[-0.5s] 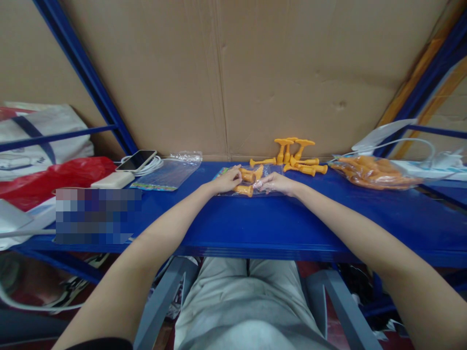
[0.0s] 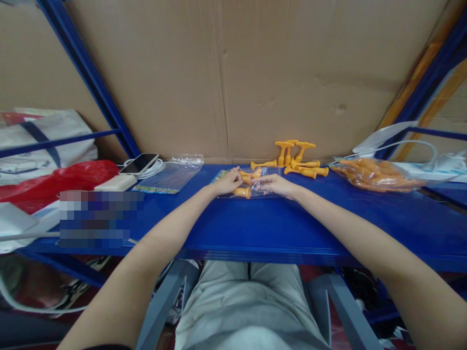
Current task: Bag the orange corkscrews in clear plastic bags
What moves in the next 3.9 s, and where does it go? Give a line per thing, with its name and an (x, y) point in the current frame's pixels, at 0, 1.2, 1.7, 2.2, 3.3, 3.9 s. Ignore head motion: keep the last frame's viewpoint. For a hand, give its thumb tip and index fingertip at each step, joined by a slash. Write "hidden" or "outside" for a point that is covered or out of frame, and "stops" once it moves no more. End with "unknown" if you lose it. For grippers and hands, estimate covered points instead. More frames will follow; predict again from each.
orange corkscrew: (302, 172) (297, 182) (288, 184) (286, 169) (267, 180) (254, 185)
left hand: (242, 181)/(238, 183) (231, 178)/(228, 179) (232, 179)/(229, 179) (228, 175)/(230, 172) (233, 169)/(234, 168) (234, 170)/(236, 169)
right hand: (257, 189)/(248, 183) (292, 177)/(288, 171) (294, 181)/(284, 181) (295, 171)/(293, 170) (273, 180)/(271, 182) (267, 183)/(262, 180)

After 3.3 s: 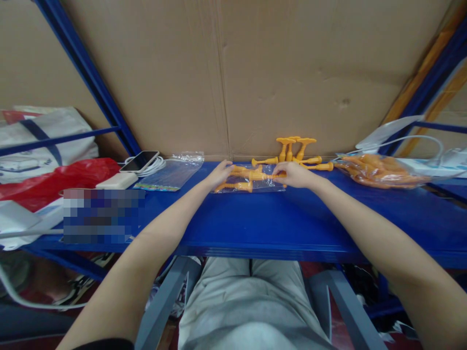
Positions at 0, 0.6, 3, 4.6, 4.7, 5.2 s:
orange corkscrew: (268, 177) (255, 182) hidden hidden hidden hidden
orange corkscrew: (319, 167) (319, 167) (317, 179) (269, 176) (267, 176) (257, 176)
left hand: (233, 166)/(234, 165) (235, 167)/(237, 167) (221, 167)/(226, 167) (230, 171)/(234, 168) (231, 171)/(236, 169) unknown
right hand: (275, 177)/(272, 179) (268, 180)/(263, 177) (302, 170)/(305, 173) (280, 180)/(278, 179) (279, 179)/(278, 178) (266, 179)/(268, 173)

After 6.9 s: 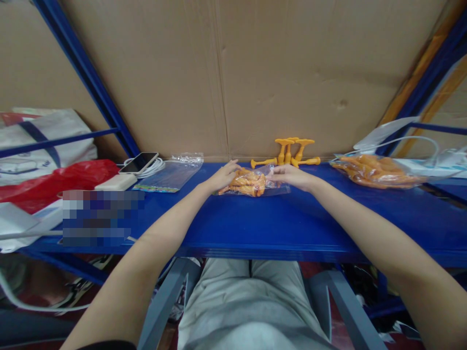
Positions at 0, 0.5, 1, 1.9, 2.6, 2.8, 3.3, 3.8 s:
clear plastic bag of corkscrews: (251, 182) (255, 188) (255, 192) (247, 198) (248, 198) (248, 199) (248, 199) (253, 203)
left hand: (235, 172)/(242, 172) (235, 169)/(236, 171) (239, 170)/(238, 168) (238, 175)/(234, 175) (232, 178)/(236, 178) (230, 178)/(235, 182) (230, 179)/(233, 184) (236, 174)/(241, 181)
right hand: (264, 174)/(269, 181) (283, 162)/(285, 164) (275, 169)/(279, 165) (264, 176)/(269, 178) (276, 182)/(274, 183) (279, 181)/(275, 185) (274, 178)/(276, 186) (263, 178)/(267, 182)

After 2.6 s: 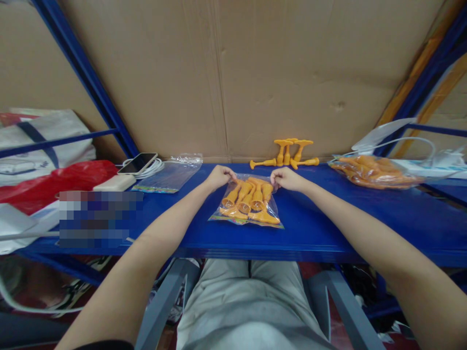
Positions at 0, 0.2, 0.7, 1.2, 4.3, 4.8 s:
clear plastic bag of corkscrews: (247, 199) (247, 199) (247, 200) (252, 203) (391, 157) (392, 157)
right hand: (275, 183)/(273, 184) (278, 182)/(274, 186) (273, 179)/(275, 187) (262, 179)/(266, 183) (387, 159)/(401, 153) (380, 160)/(420, 149)

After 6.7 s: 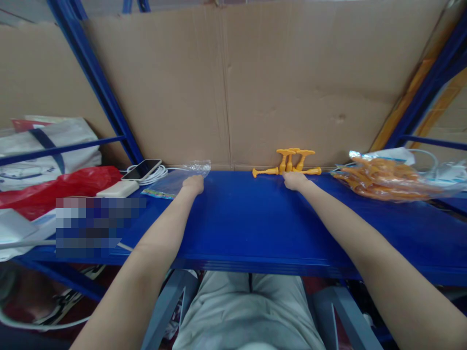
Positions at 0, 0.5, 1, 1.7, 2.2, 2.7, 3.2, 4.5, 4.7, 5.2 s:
clear plastic bag: (177, 181) (213, 180) (228, 182) (229, 181) (225, 181) (230, 182) (230, 181) (224, 188) (231, 188) (231, 191)
orange corkscrew: (266, 172) (264, 173) (279, 184) (281, 185) (284, 185) (271, 177) (264, 185) (260, 182) (261, 181) (264, 185)
left hand: (203, 188)/(200, 182) (216, 192)/(233, 185) (222, 188)/(232, 185) (243, 188)/(245, 185) (231, 184)/(232, 179) (241, 191)/(239, 183) (242, 191)/(240, 182) (250, 191)/(251, 197) (255, 193)/(257, 197) (261, 197)/(266, 198)
right hand: (286, 180)/(282, 177) (267, 175)/(260, 170) (276, 180)/(271, 183) (282, 185)/(278, 184) (291, 187)/(287, 184) (275, 180)/(275, 179) (271, 188)/(266, 186) (266, 180)/(265, 176) (265, 180)/(266, 176) (263, 191)/(259, 187)

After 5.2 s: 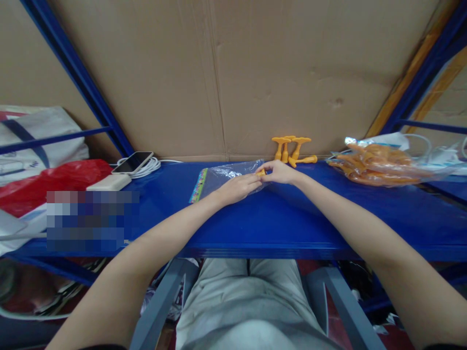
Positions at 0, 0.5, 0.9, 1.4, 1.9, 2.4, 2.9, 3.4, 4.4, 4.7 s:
clear plastic bag: (225, 181) (234, 173) (242, 169) (257, 176) (255, 176) (247, 173) (237, 172) stops
orange corkscrew: (259, 174) (253, 170) (254, 164) (247, 173) (239, 178) (232, 180) (228, 177) stops
orange corkscrew: (304, 159) (304, 159) (304, 159) (304, 159) (304, 159) (304, 159) (304, 160) (303, 166) (283, 162) (273, 168)
left hand: (256, 186)/(261, 187) (243, 171)/(249, 166) (212, 166)/(209, 162) (228, 171)/(231, 167) (228, 169)/(229, 166) (224, 172)/(226, 165) (214, 168)/(215, 158) (222, 170)/(223, 169) (224, 170)/(224, 170) (226, 171)/(225, 170)
right hand: (258, 180)/(254, 177) (251, 174)/(250, 168) (258, 168)/(259, 163) (253, 175)/(251, 172) (253, 184)/(246, 177) (256, 176)/(251, 172) (293, 167)/(293, 160) (285, 168)/(283, 169) (291, 167)/(290, 164) (280, 171)/(279, 168)

